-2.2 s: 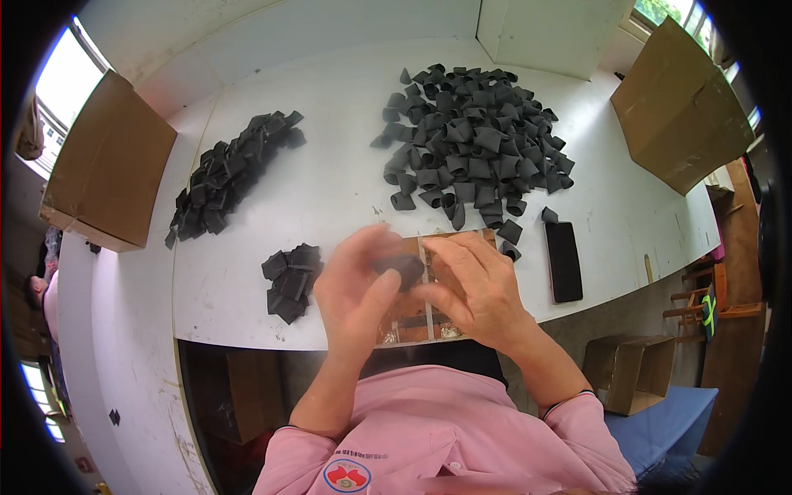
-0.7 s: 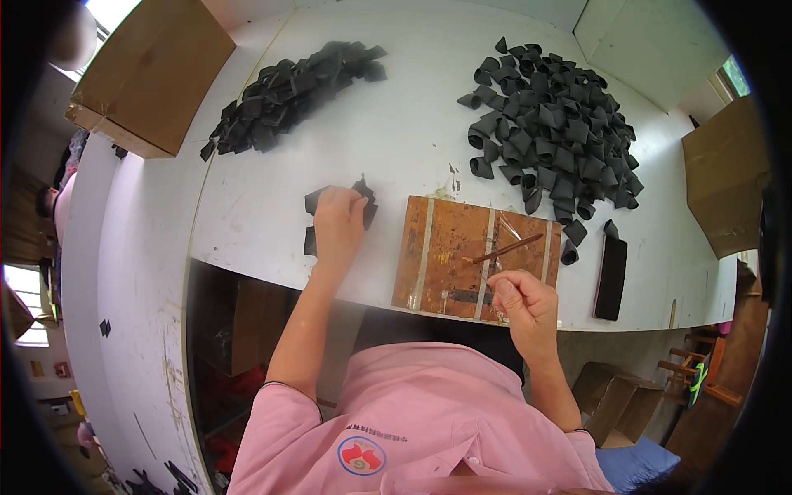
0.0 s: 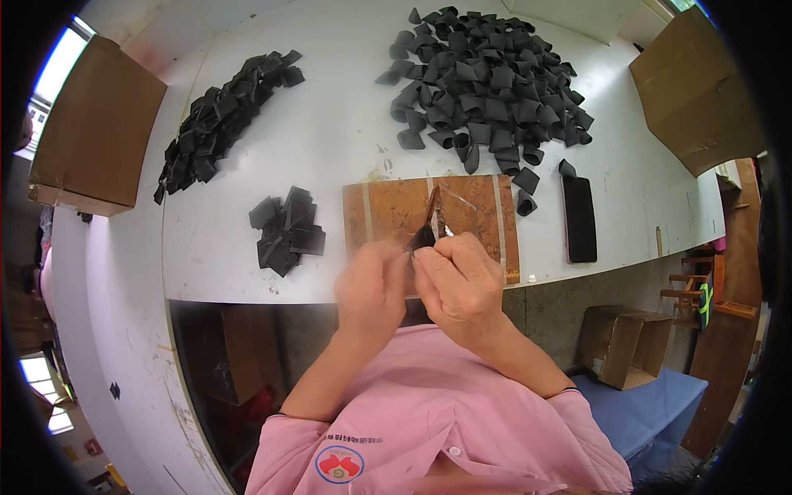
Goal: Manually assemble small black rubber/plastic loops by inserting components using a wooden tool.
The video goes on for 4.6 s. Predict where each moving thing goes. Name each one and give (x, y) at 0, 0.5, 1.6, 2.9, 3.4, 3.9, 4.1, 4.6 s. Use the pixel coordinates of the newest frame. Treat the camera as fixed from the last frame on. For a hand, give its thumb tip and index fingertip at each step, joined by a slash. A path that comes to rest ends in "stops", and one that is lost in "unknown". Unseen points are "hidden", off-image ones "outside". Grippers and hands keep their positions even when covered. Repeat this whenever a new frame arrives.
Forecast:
small black fabric sleeve: (422, 240) (424, 261) (422, 198) (397, 191) (415, 177) (421, 201) (425, 203) (417, 207)
left hand: (406, 260)/(401, 256) (408, 261)/(406, 243) (373, 194)/(402, 170) (354, 174)/(372, 182) (359, 152)/(377, 165) (393, 190)/(400, 188) (409, 211)/(409, 203) (410, 215)/(406, 203)
right hand: (423, 268)/(427, 259) (439, 247)/(434, 251) (444, 168)/(442, 203) (425, 217)/(435, 193) (471, 216)/(478, 162) (452, 219)/(452, 198) (445, 225)/(450, 198) (435, 218)/(439, 201)

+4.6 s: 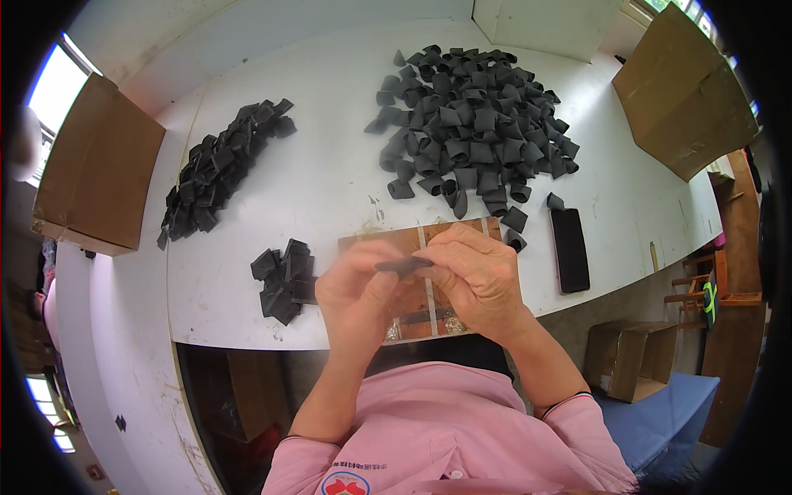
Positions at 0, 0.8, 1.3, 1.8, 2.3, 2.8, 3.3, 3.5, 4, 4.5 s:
small black fabric sleeve: (405, 265) (422, 264) (480, 206) hidden hidden hidden hidden hidden hidden hidden
small black fabric sleeve: hidden hidden hidden hidden (371, 254) (412, 306) (425, 327) (418, 318) (421, 314) (421, 313)
left hand: (398, 274)/(394, 263) (407, 268)/(408, 255) (355, 240)/(348, 226) (256, 259)/(252, 260) (354, 261)/(352, 262) (394, 319)/(387, 307) (401, 327)/(410, 322) (402, 326)/(407, 321) (412, 325)/(413, 324) (401, 320)/(399, 315)
right hand: (423, 273)/(425, 258) (435, 275)/(435, 260) (473, 193)/(461, 193) (446, 292)/(440, 294) (386, 311)/(396, 280) (420, 301)/(409, 294) (430, 318)/(421, 320) (417, 319)/(416, 312) (421, 331)/(431, 312) (434, 340)/(457, 319)

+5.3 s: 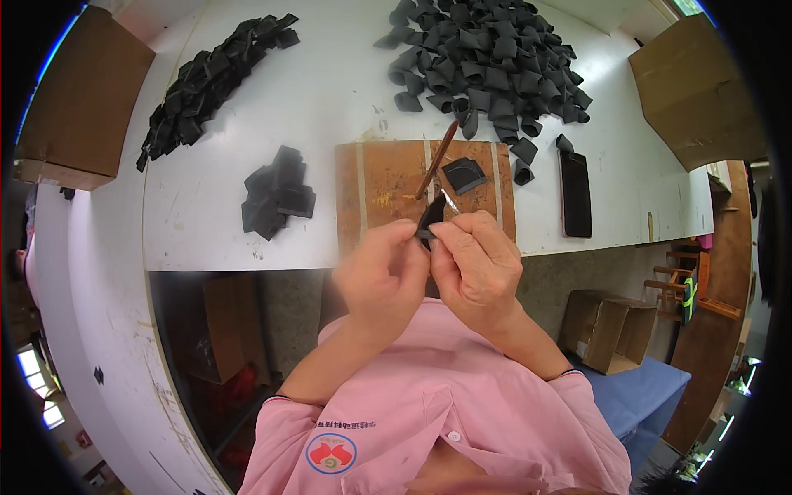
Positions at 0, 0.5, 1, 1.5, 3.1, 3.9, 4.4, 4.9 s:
small black fabric sleeve: (429, 220) (426, 226) (434, 166) (451, 160) (421, 157) (469, 122) hidden hidden
left hand: (410, 238)/(408, 229) (401, 222)/(401, 204) (396, 145)/(409, 127) (445, 160)/(442, 135) (418, 162)/(416, 154) (432, 168)/(419, 140) (414, 202)/(413, 196) (450, 224)/(441, 202)
right hand: (441, 238)/(442, 223) (451, 222)/(445, 233) (448, 131)/(444, 163) (431, 190)/(463, 139) (437, 168)/(450, 159) (490, 124)/(482, 166) (496, 116)/(502, 125) (478, 183)/(472, 182)

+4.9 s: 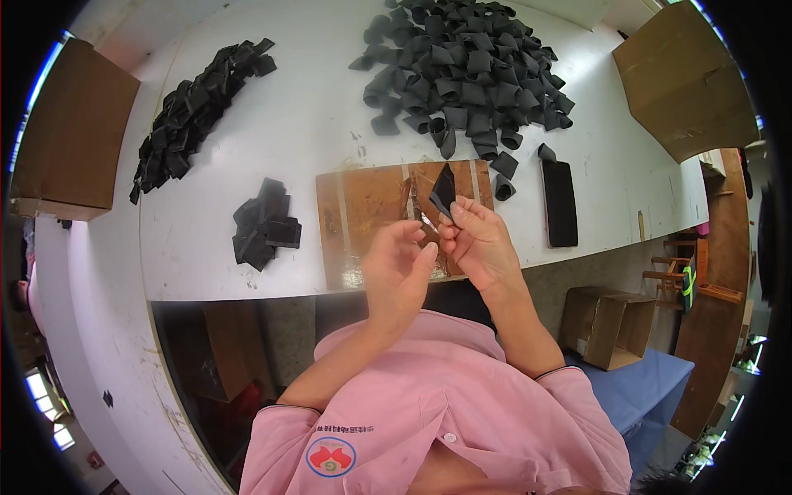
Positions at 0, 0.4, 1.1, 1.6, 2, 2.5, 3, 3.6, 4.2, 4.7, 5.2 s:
small black fabric sleeve: (443, 192) (417, 215) (423, 236) (417, 223) (417, 226) (418, 232) (420, 241) hidden hidden (413, 213) (418, 246)
left hand: (429, 249)/(419, 227) (413, 232)/(413, 227) (402, 245)/(399, 237) (412, 244)/(408, 239) (413, 248)/(413, 251) (409, 245)/(413, 245) (407, 236)/(405, 233) (407, 234)/(406, 225) (401, 239)/(402, 244) (409, 241)/(404, 233) (419, 244)/(414, 227)
right hand: (456, 204)/(450, 203) (431, 229)/(426, 219) (443, 222)/(440, 218) (427, 230)/(419, 228) (417, 249)/(418, 242) (424, 241)/(426, 239) (422, 239)/(426, 229) (428, 232)/(430, 226) (426, 233)/(428, 229) (418, 236)/(423, 220) (441, 241)/(437, 236)

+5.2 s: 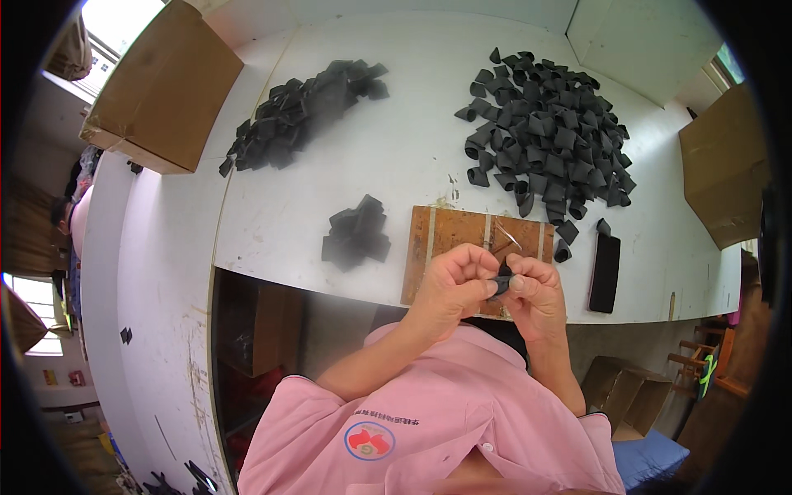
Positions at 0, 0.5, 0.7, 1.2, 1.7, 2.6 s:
small black fabric sleeve: (500, 282) (492, 262) (487, 257) (483, 247) (472, 231) (506, 243)
left hand: (493, 281)/(493, 267) (469, 247)/(482, 229) (469, 237)/(477, 224) (473, 233)/(474, 204) (444, 219)/(455, 223) (498, 245)/(499, 237)
right hand: (510, 283)/(507, 278) (515, 232)/(506, 252) (501, 234)/(496, 254) (501, 237)/(505, 241) (488, 254)/(507, 236) (503, 246)/(507, 238)

